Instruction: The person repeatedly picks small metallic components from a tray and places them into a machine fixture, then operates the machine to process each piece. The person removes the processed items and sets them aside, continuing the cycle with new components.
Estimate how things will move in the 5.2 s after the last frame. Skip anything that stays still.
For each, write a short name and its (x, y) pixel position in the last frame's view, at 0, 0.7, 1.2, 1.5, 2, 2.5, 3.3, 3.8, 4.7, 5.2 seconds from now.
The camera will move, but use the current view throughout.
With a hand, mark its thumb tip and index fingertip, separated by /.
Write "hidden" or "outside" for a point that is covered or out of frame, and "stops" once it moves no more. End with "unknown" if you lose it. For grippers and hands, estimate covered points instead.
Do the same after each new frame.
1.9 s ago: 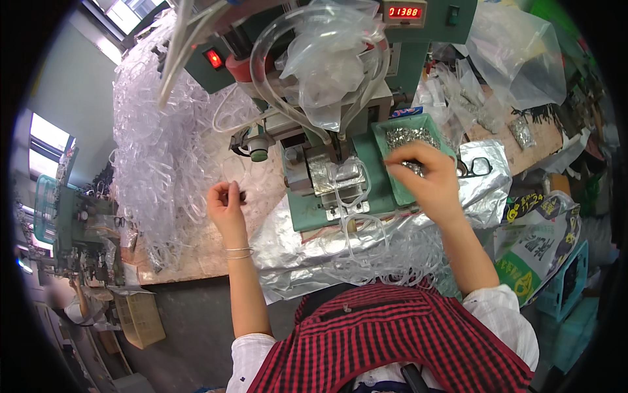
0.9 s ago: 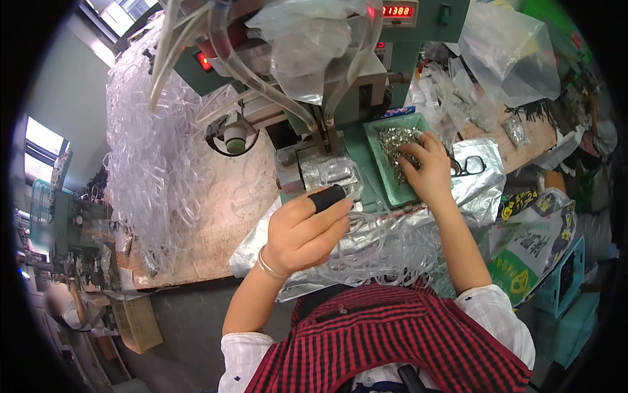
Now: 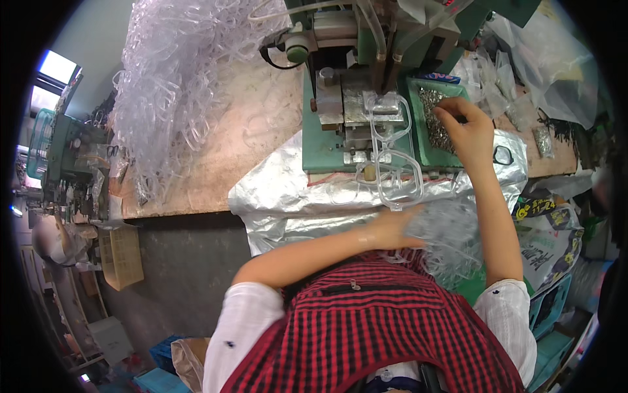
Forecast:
clear plastic eyeglass frame: hidden (261, 116) (263, 107) (399, 147) (393, 150) (393, 150) (393, 150) hidden hidden hidden
clear plastic eyeglass frame: hidden hidden hidden hidden hidden hidden (249, 110) (395, 170) (395, 152) (395, 152)
bunch of clear eyeglass frames: (444, 239) (465, 231) stops
left hand: (422, 246)/(418, 212) (267, 139)/(271, 126) (264, 127)/(260, 130) (373, 164)/(379, 165) (327, 176)/(337, 168) (269, 97)/(266, 95) (246, 130)/(246, 117) (372, 157)/(392, 165) (263, 117)/(260, 111) (260, 106)/(257, 109)
right hand: (441, 112)/(441, 107) (392, 100)/(398, 76) (387, 109)/(397, 69) (439, 129)/(444, 119) (433, 115)/(435, 109) (443, 103)/(443, 97) (386, 102)/(398, 73) (416, 120)/(417, 94) (450, 118)/(451, 113) (460, 146)/(461, 139)

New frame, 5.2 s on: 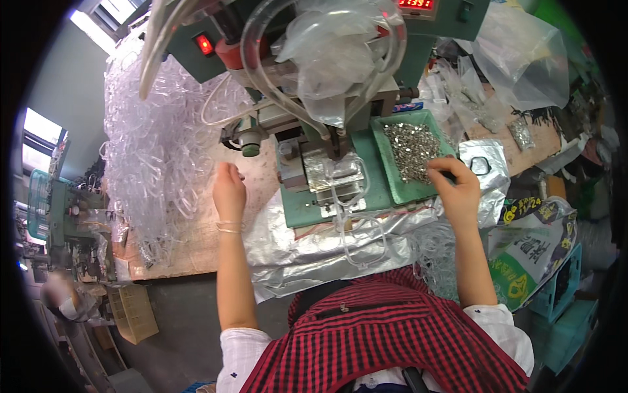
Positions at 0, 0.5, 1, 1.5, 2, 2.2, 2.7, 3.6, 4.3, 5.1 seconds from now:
clear plastic eyeglass frame: (234, 163) (236, 175) (279, 185) (360, 204) (354, 206) (354, 206) (354, 206) hidden hidden hidden
clear plastic eyeglass frame: hidden hidden hidden hidden (178, 171) (200, 163) (227, 175) (359, 201) (355, 206) (355, 206)
clear plastic eyeglass frame: hidden hidden hidden hidden hidden hidden hidden hidden (223, 190) (222, 172)
left hand: (237, 168)/(235, 170) (226, 178)/(230, 170) (277, 196)/(274, 194) (345, 223)/(349, 220) (200, 183)/(190, 176) (218, 170)/(209, 172) (216, 171)/(220, 175) (390, 257)/(366, 245) (206, 219)/(199, 207) (221, 174)/(229, 175)
right hand: (428, 172)/(428, 165) (345, 156)/(350, 123) (356, 169)/(356, 131) (413, 152)/(415, 144) (409, 149)/(409, 142) (416, 153)/(418, 148) (357, 155)/(360, 135) (409, 158)/(412, 147) (426, 154)/(427, 147) (360, 155)/(359, 141)

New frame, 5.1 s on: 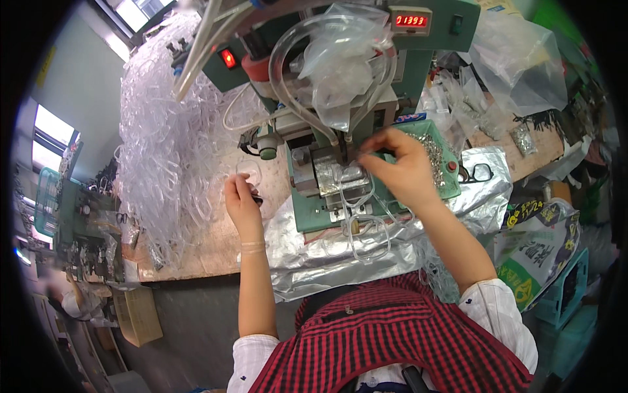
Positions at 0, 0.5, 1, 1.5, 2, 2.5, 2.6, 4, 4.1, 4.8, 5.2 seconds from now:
clear plastic eyeglass frame: (238, 177) (249, 143) (362, 208) (360, 213) (360, 213) (360, 213) (360, 213) hidden hidden hidden hidden
clear plastic eyeglass frame: hidden hidden hidden hidden (234, 188) (246, 190) (239, 195) (363, 211) stops
left hand: (238, 179)/(245, 180) (235, 163)/(223, 153) (352, 224)/(356, 221) (255, 238)/(250, 230) (235, 187)/(229, 178) (235, 192)/(246, 185) (230, 191)/(241, 182) (270, 226)/(269, 204) (344, 249)/(366, 236) (353, 223)/(376, 214) (302, 223)/(317, 215)
right hand: (369, 163)/(368, 151) (346, 166)/(352, 130) (416, 169)/(418, 161) (427, 162)/(428, 157) (435, 172)/(435, 167) (357, 162)/(364, 131) (358, 163)/(365, 132) (429, 168)/(431, 163) (425, 183)/(426, 181) (435, 156)/(435, 151) (418, 154)/(419, 148)

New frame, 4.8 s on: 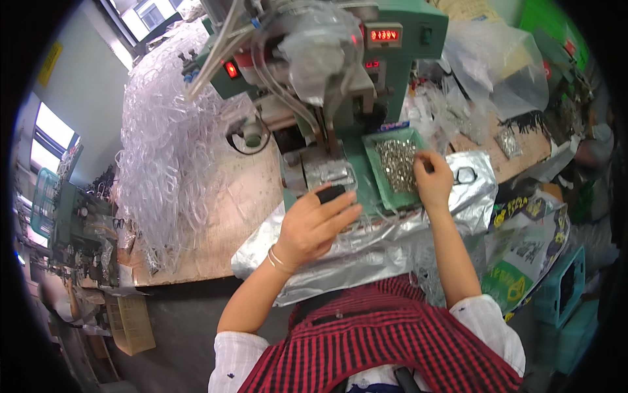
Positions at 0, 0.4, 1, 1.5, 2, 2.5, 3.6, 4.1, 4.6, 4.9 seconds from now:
clear plastic eyeglass frame: hidden hidden (244, 197) (230, 189) (241, 137) (350, 204) (347, 210) (347, 210) hidden hidden
clear plastic eyeglass frame: hidden hidden hidden hidden hidden hidden (229, 189) (235, 199) (253, 177) hidden
left hand: (339, 220)/(359, 209) (292, 221)/(305, 212) (252, 198)/(248, 193) (215, 192)/(212, 186) (229, 146)/(228, 139) (341, 218)/(344, 214) (240, 187)/(235, 190) (234, 202)/(233, 200) (240, 189)/(236, 188) (208, 143)/(206, 138)
right hand: (418, 160)/(418, 155) (401, 159)/(403, 152) (397, 180)/(395, 174) (338, 164)/(346, 133) (331, 167)/(337, 136) (404, 173)/(405, 165) (432, 185)/(431, 180) (341, 167)/(348, 142) (333, 192)/(336, 147) (427, 170)/(435, 157)

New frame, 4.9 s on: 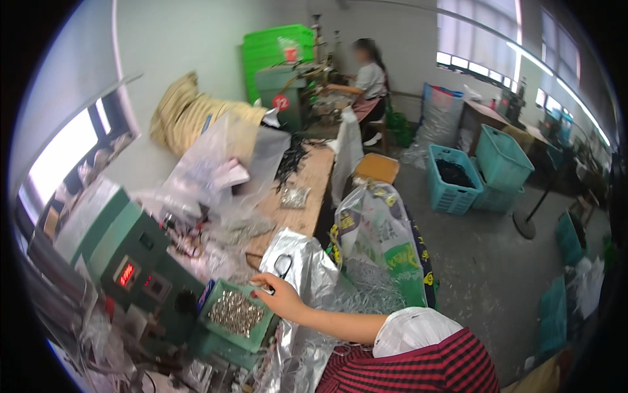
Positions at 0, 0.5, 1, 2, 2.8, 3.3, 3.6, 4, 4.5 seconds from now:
left hand: outside/(123, 391) (160, 348)/(155, 346) (162, 337)/(157, 337) outside (237, 374)/(233, 370) (238, 381)/(231, 372) outside outside outside
right hand: (255, 293)/(252, 279) (262, 290)/(258, 289) (259, 290)/(254, 287) (277, 310)/(271, 302) (236, 296)/(237, 293) (245, 286)/(244, 285) (251, 289)/(250, 288) (267, 293)/(263, 289) (203, 341)/(192, 328)

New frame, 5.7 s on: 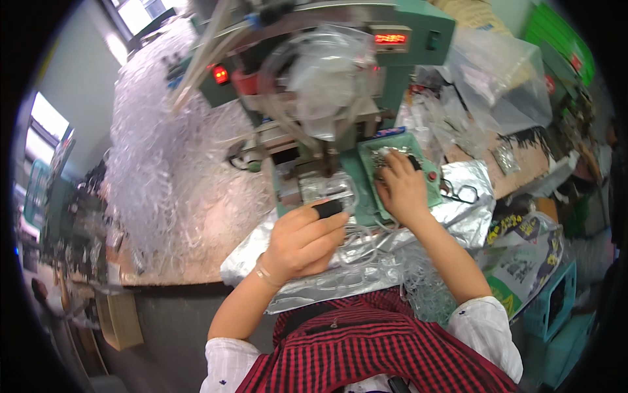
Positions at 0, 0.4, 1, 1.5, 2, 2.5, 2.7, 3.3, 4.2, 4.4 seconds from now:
clear plastic eyeglass frame: hidden hidden hidden (213, 197) (234, 147) (234, 191) (228, 158) (338, 222) (373, 212) (373, 212)
left hand: (332, 236)/(343, 232) (305, 270)/(301, 253) (313, 289)/(321, 278) (212, 190)/(214, 191) (227, 160)/(221, 155) (227, 200)/(216, 195) (224, 167)/(211, 162) (332, 235)/(336, 235) (194, 247)/(188, 239) (180, 241)/(176, 247)
right hand: (387, 181)/(389, 175) (410, 169)/(412, 165) (434, 191)/(435, 186) (340, 177)/(349, 142) (328, 178)/(341, 140) (333, 180)/(341, 163) (327, 181)/(342, 155) (409, 191)/(412, 186) (416, 170)/(417, 163) (402, 171)/(401, 164)

